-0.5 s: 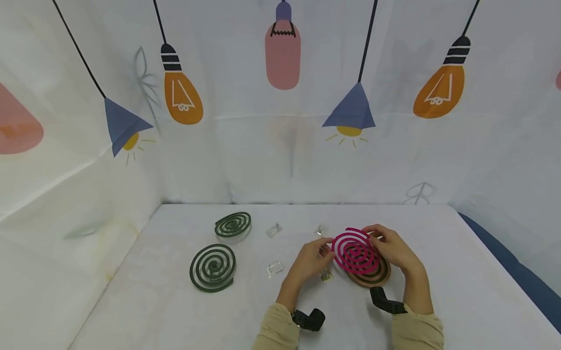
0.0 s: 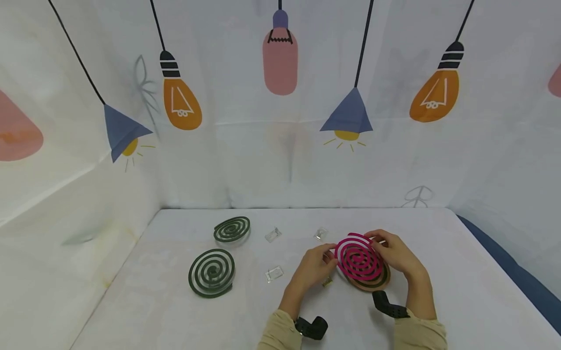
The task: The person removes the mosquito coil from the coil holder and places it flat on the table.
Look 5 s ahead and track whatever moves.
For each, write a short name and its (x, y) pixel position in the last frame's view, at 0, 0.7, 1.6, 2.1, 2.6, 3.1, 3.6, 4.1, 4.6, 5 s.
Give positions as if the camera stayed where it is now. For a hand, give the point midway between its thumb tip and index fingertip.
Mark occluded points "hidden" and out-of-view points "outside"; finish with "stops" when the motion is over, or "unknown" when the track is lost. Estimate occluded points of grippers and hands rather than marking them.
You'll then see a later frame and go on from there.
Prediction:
pink mosquito coil: (359, 257) (363, 261) (365, 266) stops
left hand: (340, 257) (344, 261) (346, 264) (347, 265) (346, 264) (338, 255) (325, 247) (311, 239) (301, 237) (283, 233)
right hand: (371, 243) (376, 248) (378, 251) (378, 252) (376, 247) (366, 239) (355, 237) (345, 237) (341, 236) (337, 237)

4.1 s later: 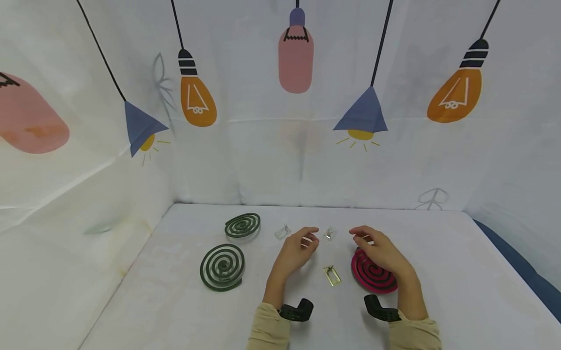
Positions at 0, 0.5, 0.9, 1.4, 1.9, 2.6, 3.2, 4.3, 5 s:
left hand: (321, 239) (311, 237) (293, 232) (281, 228) (252, 230) (215, 240) (204, 249) (210, 258) (210, 257)
right hand: (355, 238) (352, 237) (348, 237) (340, 235) (318, 240) (291, 245) (255, 251) (241, 264) (239, 265)

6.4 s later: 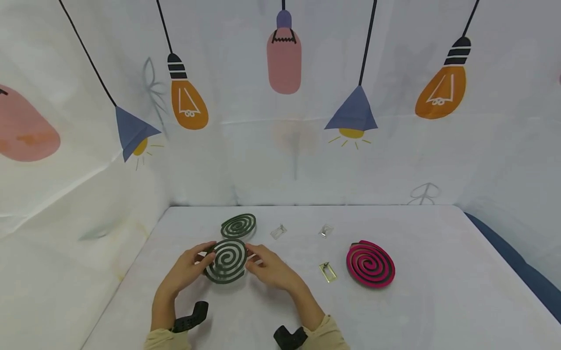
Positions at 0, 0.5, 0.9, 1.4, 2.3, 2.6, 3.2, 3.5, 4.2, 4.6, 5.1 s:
green mosquito coil: (225, 261) (239, 255) (251, 248) (260, 244) (279, 239) (284, 238) (290, 237) (294, 237) (300, 237) (305, 238) (312, 238)
left hand: (214, 251) (227, 249) (238, 244) (247, 239) (264, 237) (268, 238) (275, 237) (278, 237) (284, 234) (290, 234) (297, 235)
right hand: (243, 257) (256, 249) (267, 242) (276, 237) (294, 231) (299, 230) (306, 229) (310, 229) (314, 228) (320, 228) (327, 229)

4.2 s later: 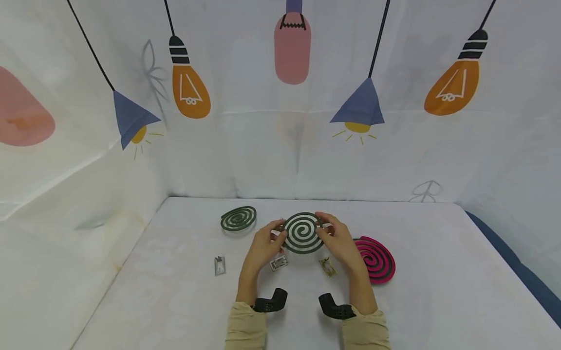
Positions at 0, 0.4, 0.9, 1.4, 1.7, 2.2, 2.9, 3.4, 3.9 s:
green mosquito coil: (302, 232) (308, 233) (315, 233) (322, 234) (326, 235) (331, 236) (338, 239) (341, 242) (347, 244)
left hand: (286, 229) (292, 230) (299, 230) (306, 232) (310, 234) (315, 235) (323, 238) (327, 242) (332, 245)
right hand: (317, 224) (322, 224) (330, 225) (336, 224) (340, 225) (345, 227) (354, 229) (358, 232) (366, 231)

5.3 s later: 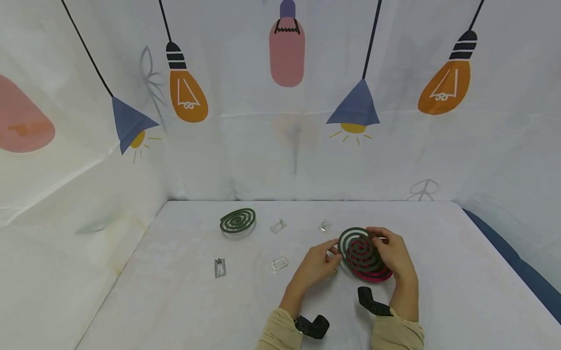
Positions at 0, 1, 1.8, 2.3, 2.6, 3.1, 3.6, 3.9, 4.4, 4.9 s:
left hand: (343, 252) (351, 257) (352, 261) (351, 262) (351, 261) (349, 260) (337, 250) (321, 241) (301, 232) (279, 226)
right hand: (375, 235) (379, 238) (376, 239) (375, 238) (374, 237) (370, 232) (364, 227) (356, 226) (351, 225) (345, 225)

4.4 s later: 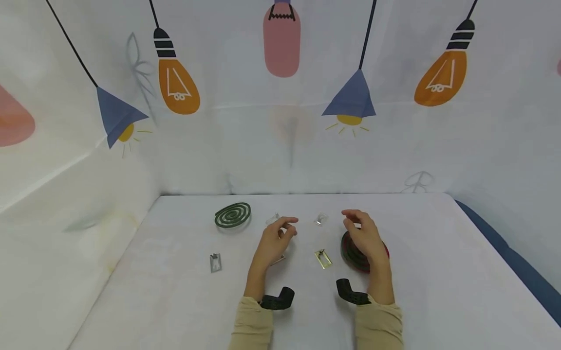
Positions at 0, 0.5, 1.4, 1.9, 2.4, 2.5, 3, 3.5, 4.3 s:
left hand: (298, 226) (275, 221) (249, 218) (237, 218) (224, 220) (222, 221) (226, 225) (226, 226) (224, 229)
right hand: (347, 218) (341, 219) (328, 218) (313, 218) (293, 219) (288, 220) (275, 223) (266, 226) (250, 223)

